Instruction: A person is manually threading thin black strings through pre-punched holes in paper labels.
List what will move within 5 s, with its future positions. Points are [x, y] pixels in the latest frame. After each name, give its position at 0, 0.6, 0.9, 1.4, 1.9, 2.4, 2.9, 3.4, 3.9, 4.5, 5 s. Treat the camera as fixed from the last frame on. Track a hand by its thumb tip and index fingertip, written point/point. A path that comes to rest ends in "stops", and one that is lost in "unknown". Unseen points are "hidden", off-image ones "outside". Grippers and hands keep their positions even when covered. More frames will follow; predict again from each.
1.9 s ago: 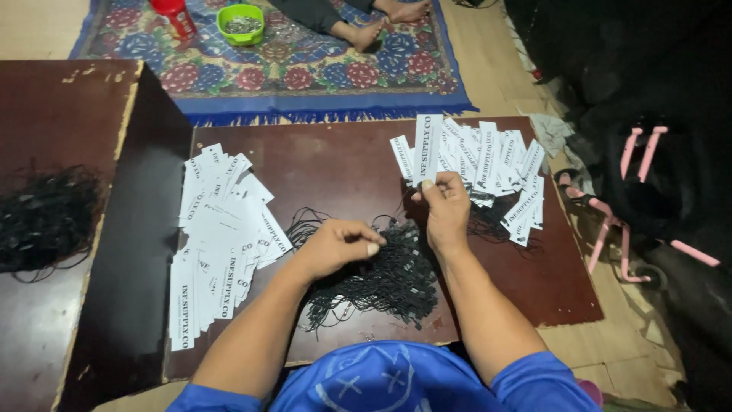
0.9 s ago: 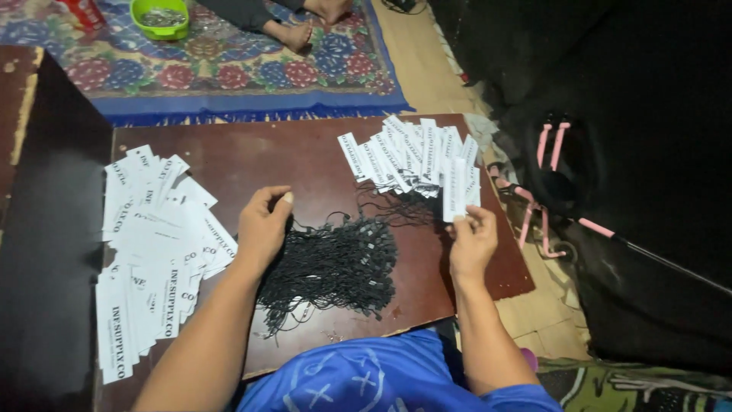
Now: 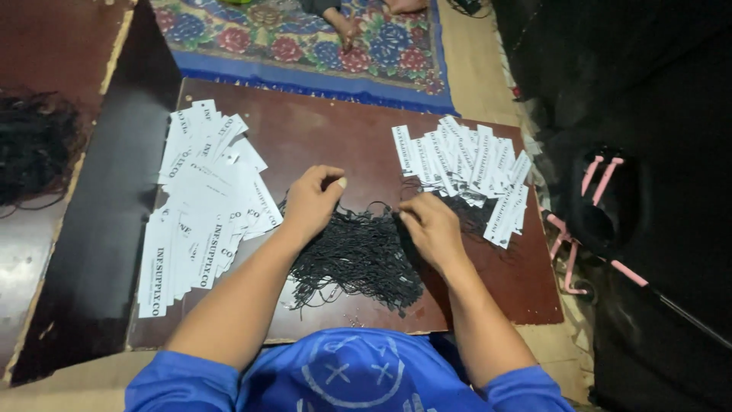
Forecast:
thin black string: hidden [378, 205] [369, 208] [375, 200] [366, 206] [364, 190] [355, 190] [355, 198] [364, 207] stops
left hand: [341, 182]/[342, 174] [349, 191]/[349, 183] [372, 219]/[372, 192] [352, 211]/[350, 210] [366, 210]/[369, 208] [344, 191]/[341, 190] [328, 176]/[326, 178] [357, 198]/[357, 191] [362, 203]/[366, 188] [359, 207]/[365, 189] [242, 155]/[209, 137]
right hand: [401, 214]/[400, 208] [379, 208]/[389, 208] [378, 201]/[377, 200] [403, 187]/[398, 182] [363, 217]/[362, 199] [388, 192]/[383, 193] [383, 196]/[379, 192] [360, 216]/[358, 193] [366, 210]/[365, 209] [365, 211]/[366, 214] [370, 205]/[369, 208]

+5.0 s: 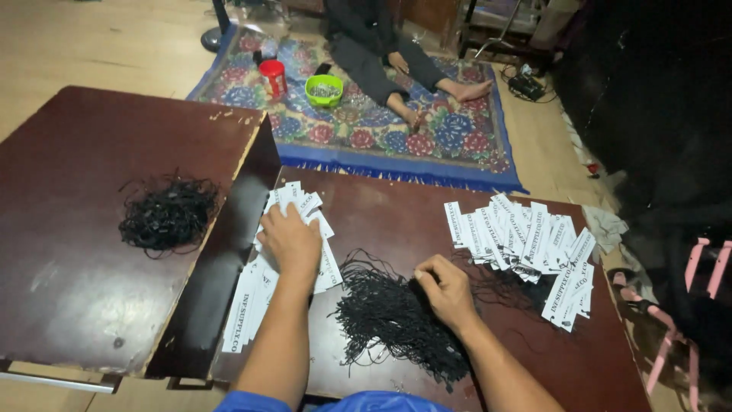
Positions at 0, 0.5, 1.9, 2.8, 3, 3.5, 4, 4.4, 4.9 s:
left hand: [315, 224]/[293, 209] [317, 222]/[289, 208] [300, 217]/[286, 212] [303, 218]/[288, 209] [302, 220]/[285, 206] [310, 218]/[298, 209] [300, 204]/[284, 194] [287, 201]/[271, 188] [290, 201]/[271, 189]

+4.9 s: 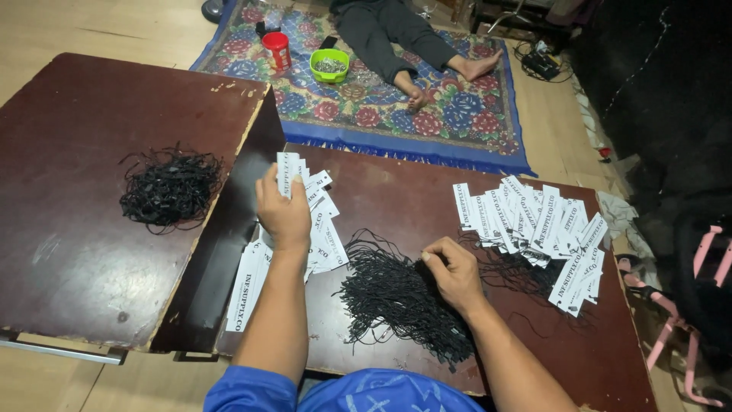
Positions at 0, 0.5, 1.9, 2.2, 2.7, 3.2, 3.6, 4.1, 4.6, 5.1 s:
white printed paper label: [287, 177] [281, 183] [304, 199] [327, 208] [368, 222] [381, 231] [387, 230] [402, 260] [421, 242] [402, 242]
left hand: [294, 179]/[276, 166] [292, 191]/[287, 194] [297, 183]/[311, 187] [325, 193]/[343, 204] [371, 210]/[383, 224] [387, 221]/[388, 202] [388, 219]/[396, 207] [412, 252]/[411, 256] [415, 251]/[422, 229] [403, 227]/[408, 216]
right hand: [424, 254]/[423, 257] [424, 253]/[424, 257] [424, 254]/[424, 259] [424, 255]/[424, 258] [424, 254]/[425, 258] [425, 254]/[425, 257] [426, 252]/[427, 256] [420, 257]/[421, 259] [436, 247]/[436, 248] [427, 248]/[428, 251]

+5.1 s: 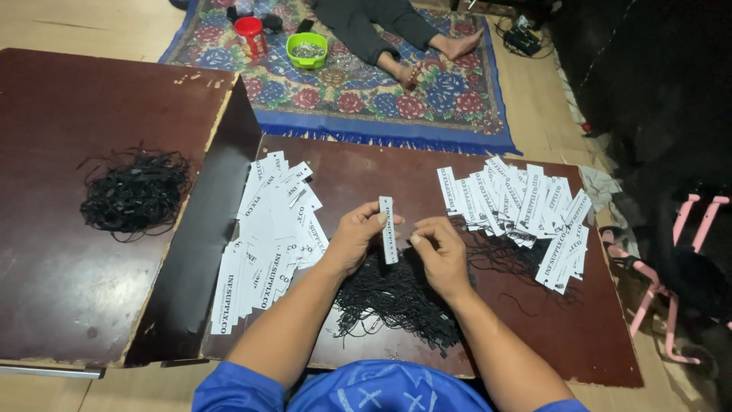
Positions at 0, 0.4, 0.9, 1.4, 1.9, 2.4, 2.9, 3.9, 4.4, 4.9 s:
white printed paper label: [388, 230] [395, 248] [397, 258] [399, 266] [402, 268] [396, 263] [397, 244] [413, 215] [421, 209] [411, 214]
left hand: [388, 215]/[392, 203] [402, 231]/[410, 221] [407, 241]/[413, 228] [403, 238]/[408, 237] [403, 239]/[405, 245] [402, 237]/[403, 246] [391, 233]/[396, 235] [404, 243]/[402, 237] [397, 232]/[395, 234] [408, 248]/[405, 244]

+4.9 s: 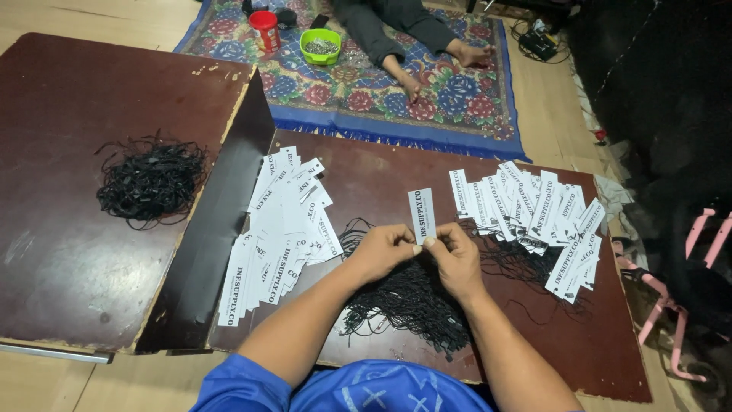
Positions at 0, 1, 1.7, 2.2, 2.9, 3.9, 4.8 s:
thin black string: [419, 248] [417, 232] [422, 240] [417, 231] [419, 241] [478, 233] [548, 267]
white printed paper label: [422, 216] [437, 208] [438, 209] [440, 206] [435, 208] [497, 190] [567, 221]
left hand: [417, 250]/[414, 246] [406, 227]/[405, 233] [414, 242]/[416, 235] [398, 220]/[396, 228] [410, 237]/[405, 236] [429, 282]/[442, 270] [406, 232]/[408, 228]
right hand: [428, 238]/[428, 238] [437, 232]/[436, 233] [438, 232]/[437, 233] [442, 229]/[441, 231] [436, 231]/[434, 231] [487, 219]/[490, 217] [569, 257]/[579, 247]

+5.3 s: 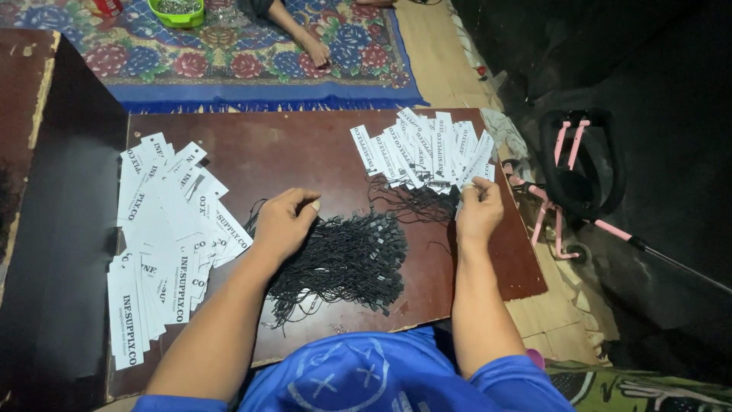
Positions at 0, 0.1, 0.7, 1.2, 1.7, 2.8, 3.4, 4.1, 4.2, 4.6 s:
white printed paper label: [476, 162] [474, 175] [469, 194] stops
thin black string: hidden hidden hidden hidden [335, 218] [331, 197] [316, 184] [330, 198] [327, 204] [336, 216]
left hand: [314, 204]/[320, 199] [315, 204]/[321, 199] [316, 207]/[321, 200] [313, 201]/[317, 196] [313, 204]/[318, 201] [304, 199]/[306, 203] [265, 183]/[267, 185] [296, 190]/[295, 195] [291, 188]/[293, 193] [332, 211]/[325, 225]
right hand: [469, 191]/[474, 181] [470, 193]/[474, 181] [479, 192]/[481, 185] [366, 206]/[361, 201] [340, 222]/[344, 219] [358, 202]/[354, 198] [365, 191]/[362, 187] [363, 191]/[359, 187] [358, 192]/[353, 187] [331, 219]/[329, 218]

